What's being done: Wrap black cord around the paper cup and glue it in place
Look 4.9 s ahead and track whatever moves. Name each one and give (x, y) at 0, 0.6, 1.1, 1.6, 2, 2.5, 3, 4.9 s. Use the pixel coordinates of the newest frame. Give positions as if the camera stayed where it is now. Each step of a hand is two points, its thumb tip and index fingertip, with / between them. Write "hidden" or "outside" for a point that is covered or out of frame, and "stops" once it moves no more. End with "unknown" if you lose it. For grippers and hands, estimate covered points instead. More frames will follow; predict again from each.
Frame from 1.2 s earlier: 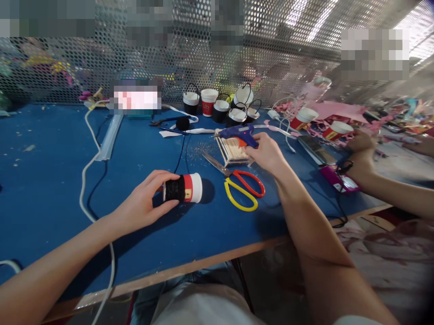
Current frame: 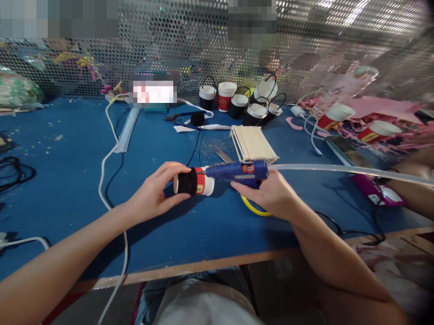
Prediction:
red and white paper cup wrapped in black cord: (194, 181) (194, 181) (197, 186) (197, 187) (198, 187) (197, 184) (198, 186) (203, 198)
blue hot glue gun: (243, 172) (244, 178) (241, 171) (244, 174) (244, 174) (245, 174) (246, 172) (265, 145)
black cord: (196, 144) (196, 144) (196, 144) (196, 144) (196, 144) (196, 144) (196, 144) (197, 157)
left hand: (187, 195)/(191, 173) (188, 195)/(192, 173) (189, 197)/(194, 178) (189, 198)/(194, 178) (189, 199)/(195, 180) (189, 198)/(193, 175) (190, 202)/(194, 177) (194, 212)/(200, 188)
right hand: (233, 184)/(235, 184) (236, 188)/(234, 186) (233, 182)/(233, 181) (235, 185)/(236, 186) (236, 185)/(237, 186) (236, 188)/(240, 186) (236, 185)/(244, 190) (192, 169)/(197, 178)

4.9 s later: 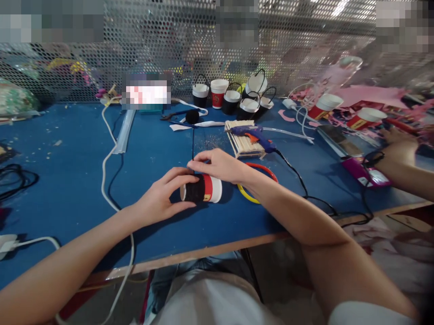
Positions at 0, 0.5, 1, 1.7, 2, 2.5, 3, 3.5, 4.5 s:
black cord: (193, 152) (207, 147) (203, 150) (199, 153) (200, 153) (197, 154) (192, 154) (192, 155) (190, 145)
left hand: (194, 203)/(198, 180) (194, 202)/(196, 173) (194, 203)/(199, 177) (194, 201)/(198, 176) (193, 198)/(193, 173) (192, 202)/(198, 180) (189, 205)/(203, 177) (191, 205)/(204, 178) (190, 201)/(195, 177)
right hand: (190, 163)/(195, 172) (203, 154)/(208, 159) (201, 159)/(205, 164) (196, 164)/(203, 169) (196, 164)/(203, 168) (197, 168)/(202, 171) (194, 170)/(199, 176) (193, 169)/(196, 174) (283, 127)/(276, 127)

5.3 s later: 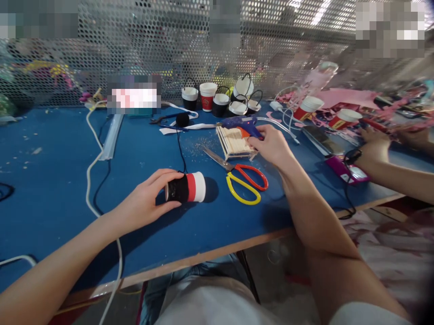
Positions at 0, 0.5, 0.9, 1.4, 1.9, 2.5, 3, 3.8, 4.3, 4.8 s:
red and white paper cup wrapped in black cord: (186, 188) (181, 180) (181, 180) (179, 178) (179, 179) (183, 183) stops
blue hot glue gun: (245, 125) (229, 139) (225, 157) (226, 171) (224, 175) (225, 170) (228, 171) stops
left hand: (178, 201)/(182, 177) (173, 192)/(177, 171) (173, 192)/(176, 170) (174, 192)/(176, 169) (174, 191)/(176, 169) (175, 194)/(181, 176) (172, 193)/(182, 180) (177, 195)/(180, 174) (179, 196)/(176, 171) (178, 196)/(179, 174)
right hand: (248, 139)/(251, 132) (235, 159)/(234, 152) (220, 174)/(219, 171) (220, 182)/(224, 184) (219, 185)/(220, 183) (218, 180)/(221, 179) (221, 181)/(223, 179) (220, 184)/(223, 183) stops

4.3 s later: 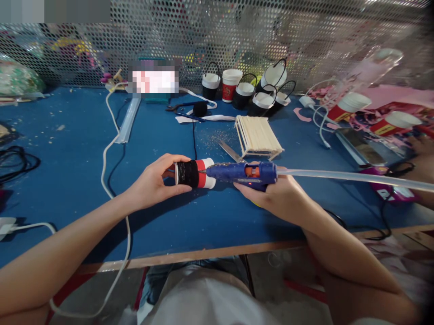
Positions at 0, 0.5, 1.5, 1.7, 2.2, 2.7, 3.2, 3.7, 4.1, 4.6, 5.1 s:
red and white paper cup wrapped in black cord: (195, 173) (197, 175) (195, 171) (193, 167) (194, 169) (203, 181) (206, 191) (208, 194) (210, 195) (207, 191) (206, 189)
blue hot glue gun: (248, 173) (249, 170) (255, 150) (262, 133) (258, 129) (265, 135) stops
black cord: (195, 139) (195, 139) (195, 139) (195, 139) (195, 139) (195, 139) (201, 152) (214, 145) (209, 148) (207, 150) (204, 149)
left hand: (190, 188)/(190, 162) (189, 188)/(193, 166) (188, 185)/(192, 163) (187, 182)/(188, 158) (188, 184)/(190, 159) (187, 191)/(202, 179) (189, 198)/(207, 191) (198, 211)/(204, 177) (196, 208)/(207, 181) (197, 207)/(205, 184) (195, 200)/(204, 186)
right hand: (240, 184)/(238, 182) (240, 183)/(240, 180) (244, 169)/(249, 171) (254, 148)/(263, 153) (258, 133)/(267, 142) unknown

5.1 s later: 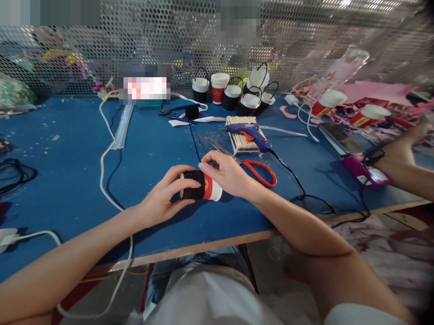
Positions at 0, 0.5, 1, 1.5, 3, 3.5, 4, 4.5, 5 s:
red and white paper cup wrapped in black cord: (201, 186) (201, 186) (200, 185) (202, 188) (195, 170) (193, 168) stops
blue hot glue gun: (253, 134) (253, 134) (253, 134) (253, 134) (257, 113) (236, 145) (235, 158) (237, 161) (237, 164)
black cord: (197, 150) (197, 147) (194, 148) (191, 149) (193, 139) stops
left hand: (192, 198)/(199, 184) (191, 197)/(198, 179) (192, 199)/(199, 179) (194, 202)/(204, 175) (189, 182)/(191, 162) (185, 181)/(190, 165) (185, 180)/(190, 166) (185, 180)/(192, 166) (187, 180)/(190, 161)
right hand: (201, 165)/(203, 168) (201, 165)/(203, 169) (200, 164)/(202, 168) (193, 164)/(194, 169) (260, 126)/(256, 130) (233, 158)/(229, 158) (228, 169)/(230, 170) (231, 171)/(228, 172) (230, 172)/(229, 174)

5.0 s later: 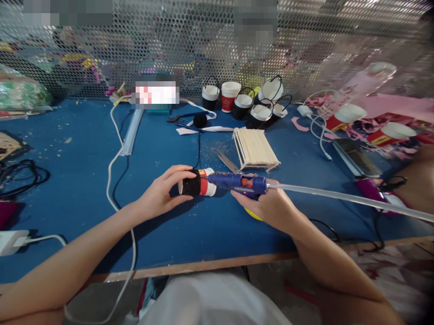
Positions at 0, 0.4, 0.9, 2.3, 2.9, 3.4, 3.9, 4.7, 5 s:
red and white paper cup wrapped in black cord: (197, 182) (196, 181) (199, 187) (197, 185) (201, 189) (199, 188) (202, 194) (206, 202) (208, 208)
blue hot glue gun: (243, 184) (242, 188) (241, 182) (242, 186) (239, 180) (262, 141) (255, 144) (262, 156) (262, 156)
black cord: (199, 148) (199, 148) (199, 148) (199, 148) (199, 148) (199, 148) (199, 148) (215, 152) (213, 156)
left hand: (191, 195)/(196, 177) (191, 196)/(193, 173) (191, 199)/(196, 181) (192, 199)/(194, 176) (191, 200)/(198, 187) (192, 201)/(196, 182) (195, 206)/(200, 187) (199, 217)/(201, 188) (200, 222)/(205, 194)
right hand: (236, 193)/(234, 194) (235, 196)/(232, 195) (233, 190)/(233, 191) (236, 193)/(235, 193) (232, 188)/(232, 188) (255, 151)/(263, 157) (255, 145)/(262, 146) (213, 170)/(215, 175) (209, 173)/(214, 178)

